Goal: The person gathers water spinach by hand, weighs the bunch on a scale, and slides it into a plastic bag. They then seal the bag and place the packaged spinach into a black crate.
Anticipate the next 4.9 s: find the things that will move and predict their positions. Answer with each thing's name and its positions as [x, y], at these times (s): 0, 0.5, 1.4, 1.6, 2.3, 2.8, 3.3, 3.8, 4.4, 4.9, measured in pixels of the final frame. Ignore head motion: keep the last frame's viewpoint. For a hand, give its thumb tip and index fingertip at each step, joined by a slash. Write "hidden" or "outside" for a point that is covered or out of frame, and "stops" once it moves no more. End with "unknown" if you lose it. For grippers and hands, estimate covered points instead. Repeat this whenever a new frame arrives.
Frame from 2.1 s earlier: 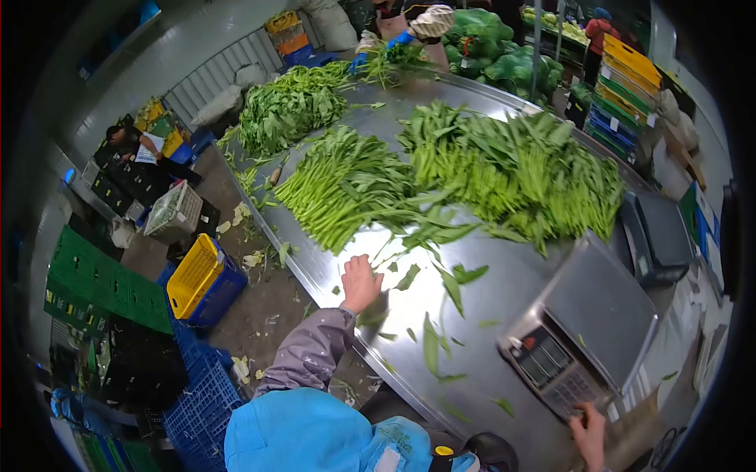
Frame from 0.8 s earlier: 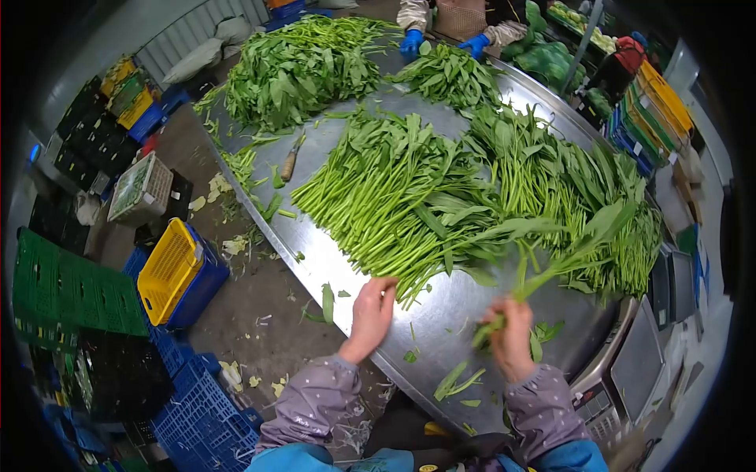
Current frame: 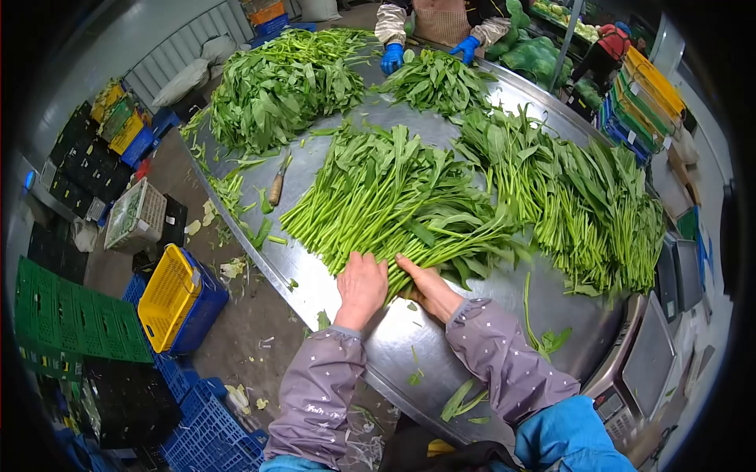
bunch of water spinach: [443, 245] [453, 248] [478, 244] [481, 239] [617, 294] [463, 337] [478, 336] [567, 361] [648, 352] [649, 354]
left hand: [385, 264]/[372, 267] [420, 289]/[403, 272] [460, 278]/[455, 276] [407, 238]/[418, 246] [419, 258]/[420, 256] [450, 386]/[463, 384] [483, 427]/[481, 404] [563, 461]/[563, 442] [652, 379]/[649, 360] [647, 378]/[647, 356]
right hand: [399, 259]/[398, 260] [423, 273]/[422, 265] [468, 272]/[463, 271] [482, 270]/[462, 271] [636, 391]/[596, 368] [497, 388]/[487, 380] [495, 417]/[513, 386] [572, 453]/[592, 420] [659, 383]/[658, 377] [674, 363]/[675, 362]

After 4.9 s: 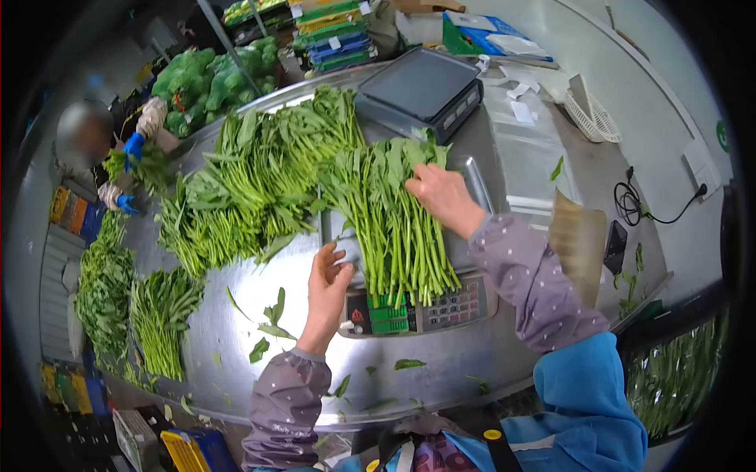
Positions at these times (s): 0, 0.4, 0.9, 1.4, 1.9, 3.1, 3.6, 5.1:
bunch of water spinach: [392, 215] [405, 217] [405, 217] [405, 217] [405, 217] [405, 217] [405, 217] [560, 223]
translucent brown wrapping sheet: [576, 248] [576, 248] [565, 267] [558, 273] [545, 275] stops
thin water spinach stalk: [257, 321] [257, 321] [257, 321] [257, 321] [251, 323] [241, 253] hidden hidden
left hand: [348, 266]/[334, 245] [334, 290]/[324, 271] [322, 324]/[313, 306] [314, 335]/[312, 324] [236, 324]/[238, 313] [252, 261]/[247, 265] [316, 233]/[317, 223] [564, 269]/[554, 249]
right hand: [422, 189]/[419, 188] [448, 254]/[441, 250] [543, 279]/[551, 253] [524, 311]/[530, 307] [518, 303]/[521, 299] [500, 329]/[501, 321] [502, 310]/[502, 302] [570, 270]/[587, 252]

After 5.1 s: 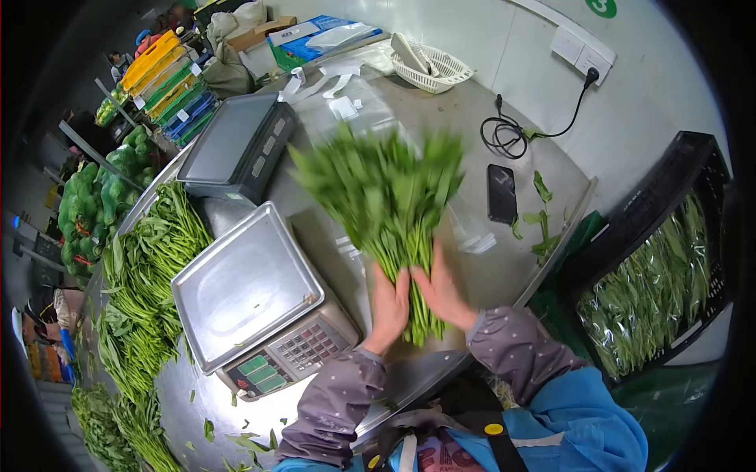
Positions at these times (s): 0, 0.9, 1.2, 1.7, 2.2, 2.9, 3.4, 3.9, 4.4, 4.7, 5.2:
bunch of water spinach: [390, 218] [459, 319] [463, 370] [446, 370] [483, 320] [482, 327] [478, 322] [456, 314] [419, 320] [408, 319] [376, 220]
translucent brown wrapping sheet: [431, 301] [435, 349] [436, 389] [430, 376] [467, 315] [472, 326] [476, 314] [452, 307] [415, 311] [421, 295] [381, 202]
clear plastic bag with label: [360, 124] [360, 124] [360, 124] [360, 124] [367, 160] [371, 174] [430, 254] [416, 274] [401, 258] [408, 314] [378, 196]
left hand: [400, 275]/[382, 256] [397, 329]/[408, 317] [427, 373]/[442, 352] [414, 404]/[417, 391] [382, 218]/[385, 211] [389, 220]/[389, 219] [474, 302]/[477, 290] [429, 339]/[432, 339] [383, 345]/[386, 333] [391, 417]/[401, 409] [170, 280]/[202, 272]
right hand: [412, 271]/[433, 237] [462, 373]/[466, 369] [437, 328]/[431, 319] [463, 386]/[445, 338] [498, 357]/[499, 306] [498, 365]/[509, 315] [492, 350]/[506, 302] [456, 324]/[469, 278] [454, 315]/[454, 313] [474, 389]/[477, 385] [605, 167]/[575, 201]

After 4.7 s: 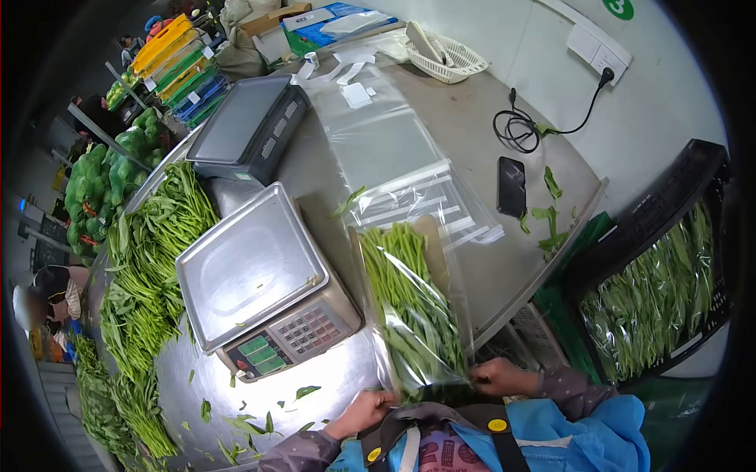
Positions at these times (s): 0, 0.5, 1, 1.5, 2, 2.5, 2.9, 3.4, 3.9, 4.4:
bunch of water spinach: [411, 307] [383, 192] [414, 274] [416, 297] [415, 277] [444, 185] [416, 252] stops
translucent brown wrapping sheet: [425, 283] [391, 177] [418, 295] [455, 134] [481, 124] stops
clear plastic bag with label: [411, 301] [378, 209] [413, 285] [427, 269] [413, 261] [451, 157] [424, 272] [417, 274] [420, 275] [421, 265]
left hand: [388, 405]/[398, 398] [171, 245]/[204, 238] [387, 308]/[400, 290] [373, 281]/[393, 284] [355, 249]/[383, 248] [264, 156]/[295, 154] [385, 365]/[372, 344] [384, 367]/[396, 373] [391, 375]/[396, 378] [387, 348]/[404, 329]
right hand: [473, 382]/[477, 377] [616, 152]/[585, 186] [483, 140]/[480, 129] [534, 51]/[521, 25] [527, 152]/[511, 101] [621, 114]/[620, 108] [481, 329]/[482, 311] [399, 372]/[404, 363] [466, 401]/[468, 395] [490, 311]/[482, 305]

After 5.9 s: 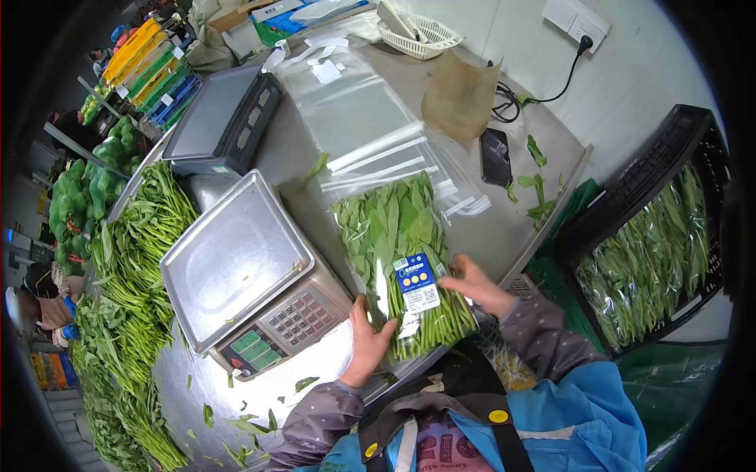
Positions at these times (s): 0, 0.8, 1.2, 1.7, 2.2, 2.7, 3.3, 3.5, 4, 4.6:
bunch of water spinach: [399, 265] [505, 249] [676, 267] [711, 201] hidden hidden hidden hidden hidden hidden
translucent brown wrapping sheet: [459, 97] [459, 97] [459, 97] [459, 97] [455, 95] [456, 140] hidden hidden hidden hidden
clear plastic bag with label: [399, 265] [502, 248] [667, 264] [709, 202] hidden hidden hidden hidden hidden hidden
left hand: [391, 318]/[358, 295] [472, 321]/[471, 285] [525, 287]/[527, 271] [481, 278]/[477, 263] [390, 316]/[388, 307] [324, 365]/[325, 353] [166, 454]/[161, 457] [158, 454]/[158, 457] [161, 442]/[161, 442] [163, 444]/[165, 443]
right hand: [441, 278]/[450, 258] [507, 319]/[509, 288] [669, 301]/[666, 284] [704, 185]/[699, 179] [482, 116]/[483, 119] [485, 205]/[474, 201] [210, 411]/[211, 405] [182, 444]/[186, 438] [155, 443]/[161, 439] [158, 440]/[162, 437]

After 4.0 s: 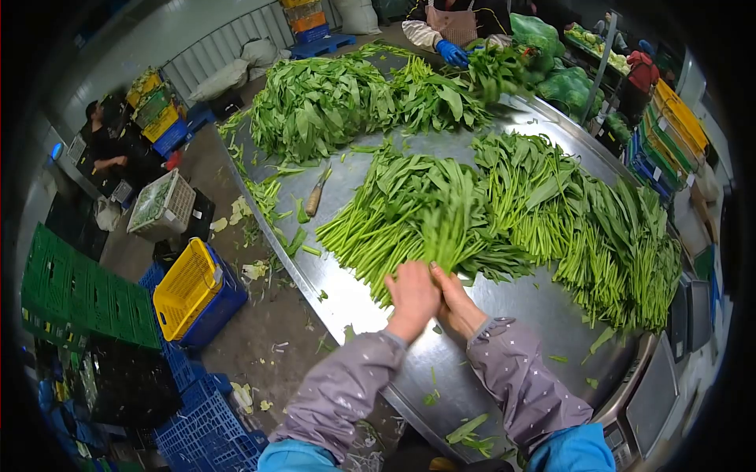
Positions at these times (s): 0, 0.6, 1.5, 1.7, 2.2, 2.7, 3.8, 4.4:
bunch of water spinach: [446, 236] [454, 243] [462, 256] [465, 258] [496, 260] [628, 321] [545, 406] hidden
left hand: [431, 275]/[420, 267] [428, 280]/[422, 278] [443, 309]/[437, 292] [437, 312]/[433, 294] [404, 252]/[387, 219] [446, 299]/[436, 257] [532, 447]/[528, 436] unknown
right hand: [433, 266]/[428, 268] [435, 270]/[431, 271] [456, 284]/[444, 284] [455, 282]/[444, 283] [497, 294]/[475, 293] [630, 402]/[603, 371] [543, 452]/[547, 435] unknown

